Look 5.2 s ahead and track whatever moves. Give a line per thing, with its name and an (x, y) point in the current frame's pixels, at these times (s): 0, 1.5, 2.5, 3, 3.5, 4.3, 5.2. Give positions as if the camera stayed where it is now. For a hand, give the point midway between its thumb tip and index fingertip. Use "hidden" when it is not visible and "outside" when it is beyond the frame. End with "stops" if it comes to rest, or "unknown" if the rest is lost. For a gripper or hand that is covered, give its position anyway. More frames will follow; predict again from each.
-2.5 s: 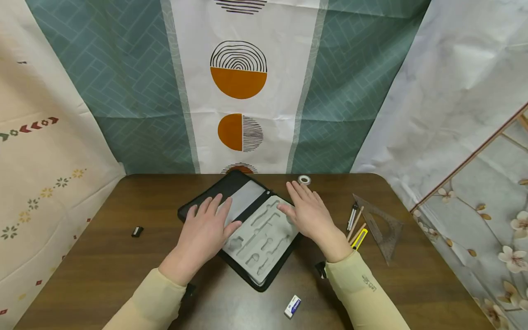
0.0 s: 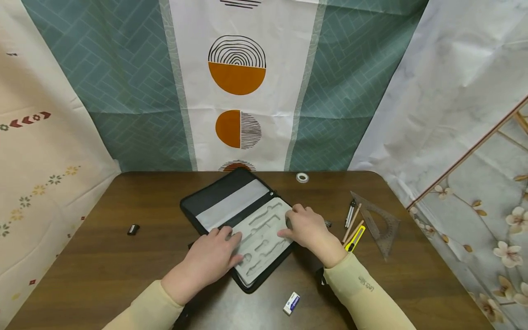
left hand: (238, 247) (228, 239) (225, 234) (224, 231) (224, 231) (182, 221) (151, 221)
right hand: (281, 227) (279, 241) (275, 240) (279, 232) stops

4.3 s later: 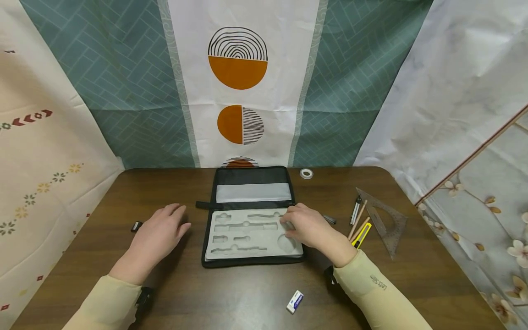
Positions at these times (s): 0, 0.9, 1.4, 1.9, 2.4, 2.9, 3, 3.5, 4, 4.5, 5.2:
small black pencil sharpener: (137, 226) hidden hidden hidden (137, 225) (135, 228) (134, 228) (134, 227) (138, 225) (146, 222) (165, 222)
left hand: (184, 218) (153, 218) (143, 218) (137, 225) (132, 231) (127, 232) (126, 232) (125, 231) (129, 229) (140, 226) (161, 225)

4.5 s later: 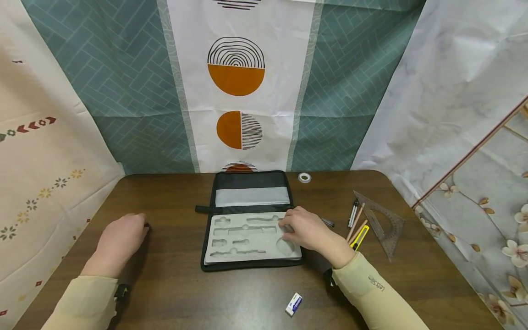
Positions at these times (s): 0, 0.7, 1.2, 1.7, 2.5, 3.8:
small black pencil sharpener: (146, 225) (165, 225) (178, 225) (199, 225) (219, 238) (220, 243)
left hand: (140, 230) (161, 229) (173, 230) (196, 230) (215, 241) (214, 246)

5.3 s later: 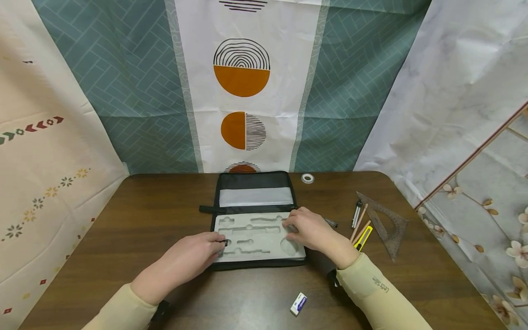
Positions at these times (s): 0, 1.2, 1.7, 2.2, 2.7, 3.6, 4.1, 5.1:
right hand: (283, 233) (285, 228) (288, 238) (289, 268) (293, 294) (294, 304) (295, 306) (290, 299)

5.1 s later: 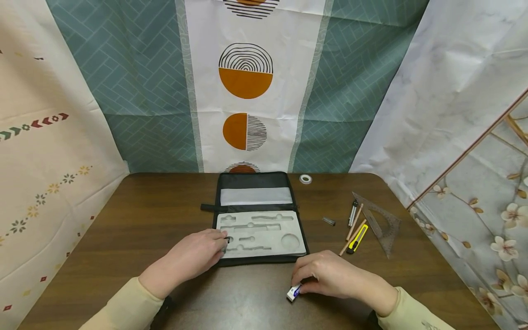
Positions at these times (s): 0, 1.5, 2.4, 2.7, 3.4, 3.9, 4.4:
white and blue eraser: (295, 292) (269, 238) (241, 218) (236, 217) (231, 218) stops
right hand: (293, 292) (267, 239) (240, 219) (235, 217) (228, 218) stops

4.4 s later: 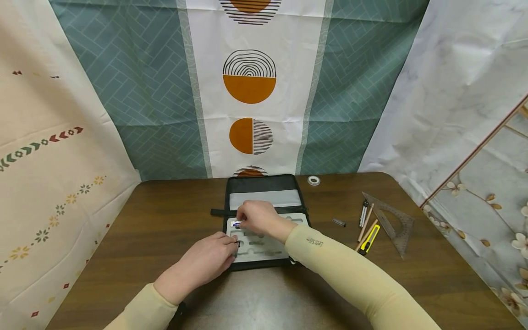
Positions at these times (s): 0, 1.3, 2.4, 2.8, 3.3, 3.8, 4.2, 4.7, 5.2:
right hand: (236, 224) (236, 226) (235, 226) (234, 225) (240, 217) (256, 203) (273, 193) (286, 187) unknown

